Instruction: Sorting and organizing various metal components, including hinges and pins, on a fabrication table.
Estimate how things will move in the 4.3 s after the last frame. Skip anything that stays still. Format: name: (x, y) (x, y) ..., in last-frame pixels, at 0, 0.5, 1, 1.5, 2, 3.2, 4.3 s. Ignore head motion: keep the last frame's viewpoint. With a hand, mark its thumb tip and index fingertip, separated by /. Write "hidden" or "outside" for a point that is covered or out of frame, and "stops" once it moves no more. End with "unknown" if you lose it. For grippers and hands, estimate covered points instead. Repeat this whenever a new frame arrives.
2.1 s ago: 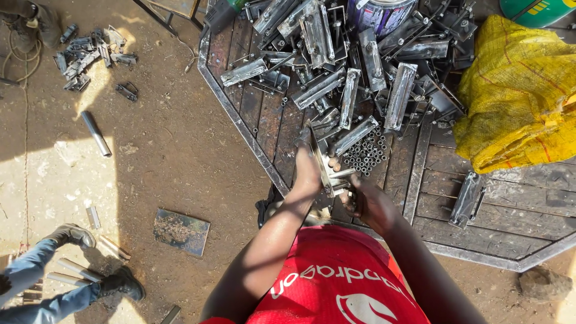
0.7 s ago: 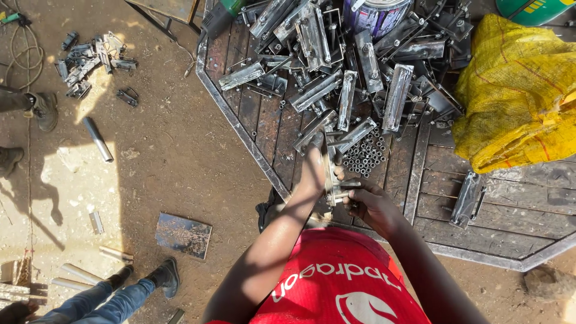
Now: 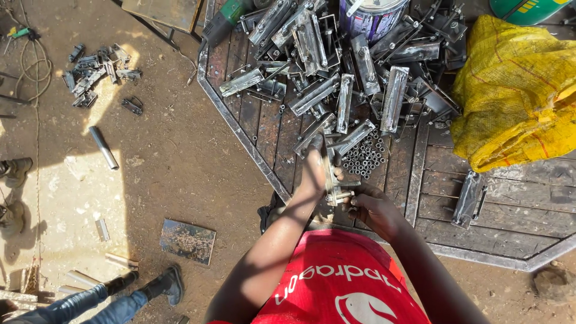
steel bracket with bolts: (330, 174) (330, 168) (365, 181) (516, 201) (494, 199) stops
steel bracket with bolts: (354, 139) (354, 139) (354, 139) (354, 139) (354, 139) (355, 164) (321, 166)
left hand: (318, 137)/(336, 154) (326, 152)/(336, 161) (374, 168)/(367, 171) (366, 163)/(362, 171) (344, 163)/(333, 144) (338, 157)/(336, 156) (301, 148)/(307, 146)
right hand: (353, 198)/(347, 189) (364, 189)/(357, 188) (358, 208)/(374, 194) (482, 210)/(499, 222) (441, 182)/(442, 177) (353, 167)/(354, 162) (351, 174)/(347, 167)

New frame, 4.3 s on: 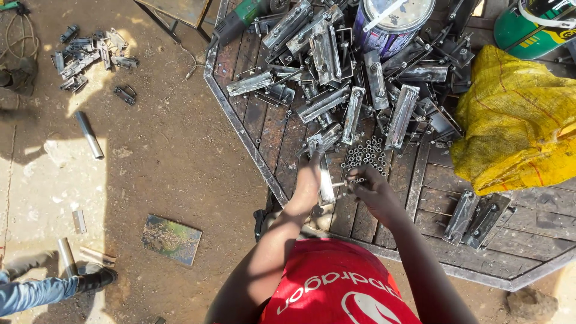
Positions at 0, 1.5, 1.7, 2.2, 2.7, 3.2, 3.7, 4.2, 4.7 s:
steel bracket with bolts: (324, 176) (329, 180) (327, 183) (327, 182) (326, 180) (339, 187) (339, 186) (345, 193) (348, 209)
left hand: (305, 157)/(310, 155) (332, 165)/(327, 167) (333, 164)/(323, 161) (331, 168)/(325, 167) (325, 165)/(319, 160) (351, 182)/(344, 190) (354, 180)/(346, 191) (353, 180)/(343, 184) (356, 194)/(344, 178)
right hand: (356, 188)/(353, 180) (353, 205)/(353, 195) (353, 198)/(352, 197) (353, 199)/(352, 192) (354, 191)/(350, 196) (363, 181)/(365, 179) (370, 176)/(366, 173) (372, 189)/(371, 180) (372, 197)/(372, 192)

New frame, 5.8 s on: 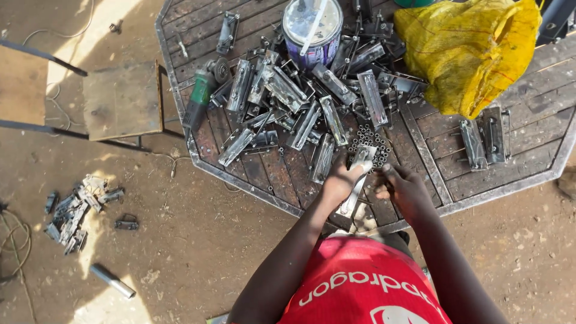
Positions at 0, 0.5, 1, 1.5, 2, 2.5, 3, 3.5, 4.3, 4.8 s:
steel bracket with bolts: (356, 180) (352, 165) (349, 165) (347, 166) (344, 163) (342, 164) (347, 170) (347, 174) (347, 179) (353, 173)
left hand: (368, 167)/(354, 155) (353, 149)/(347, 145) (352, 149)/(345, 145) (349, 152)/(344, 149) (350, 145)/(338, 147) (336, 140)/(352, 150) (350, 143)/(355, 154) (351, 147)/(355, 160) (348, 153)/(351, 164) (358, 146)/(359, 159)
right hand: (385, 168)/(379, 166) (382, 154)/(383, 149) (373, 155)/(375, 149) (372, 156)/(369, 154) (375, 150)/(373, 153) (370, 145)/(366, 146) (369, 140)/(364, 132) (372, 141)/(366, 130) (380, 142)/(374, 136) (376, 143)/(374, 152)

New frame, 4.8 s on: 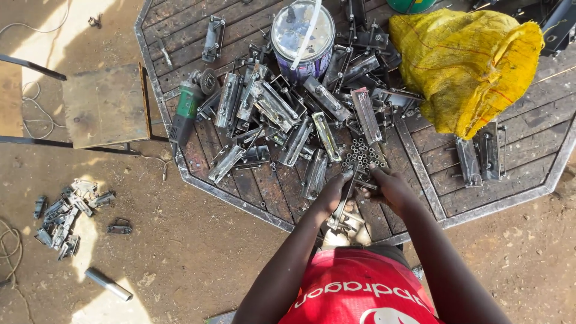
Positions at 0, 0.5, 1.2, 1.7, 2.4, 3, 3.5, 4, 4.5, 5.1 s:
steel bracket with bolts: (347, 195) (346, 197) (340, 190) (418, 179) (478, 167) stops
steel bracket with bolts: (315, 175) (315, 175) (315, 175) (315, 175) (317, 175) (343, 186) (343, 187) (344, 185) (348, 187) (350, 187)
left hand: (351, 168)/(352, 181) (351, 168)/(354, 183) (340, 166)/(332, 176) (359, 170)/(357, 177) (335, 184)/(305, 169) (345, 194)/(345, 175) (341, 194)/(336, 172) stops
right hand: (370, 166)/(368, 173) (372, 174)/(369, 167) (361, 180)/(360, 168) (402, 194)/(417, 191) (383, 186)/(392, 170) (369, 184)/(368, 177) (373, 180)/(370, 179) (371, 178)/(373, 171) (371, 177)/(371, 181) (369, 182)/(373, 175)

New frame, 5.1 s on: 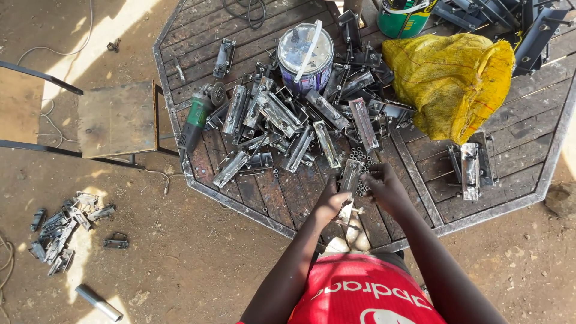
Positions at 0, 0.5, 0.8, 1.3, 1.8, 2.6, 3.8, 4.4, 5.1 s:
steel bracket with bolts: (348, 189) (344, 190) (344, 188) (343, 189) (345, 191) (340, 187) (337, 185) stops
right hand: (366, 181)/(370, 176) (366, 181)/(368, 178) (369, 182)/(368, 175) (372, 173)/(373, 176) (372, 179)/(373, 176) (359, 194)/(362, 200) (355, 200)/(357, 197) stops

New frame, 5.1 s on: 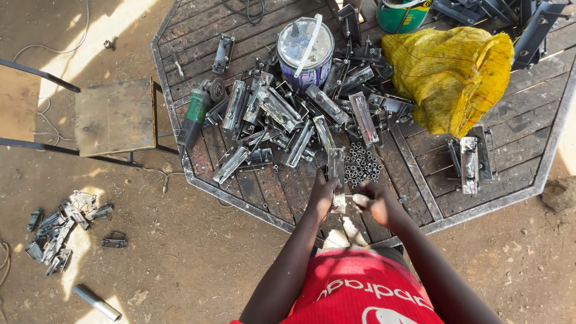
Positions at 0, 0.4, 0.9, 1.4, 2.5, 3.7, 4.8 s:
left hand: (334, 184)/(329, 168) (334, 186)/(329, 170) (331, 183)/(327, 171) (332, 182)/(329, 169) (330, 184)/(326, 169) (333, 185)/(329, 170) (327, 165)/(333, 177)

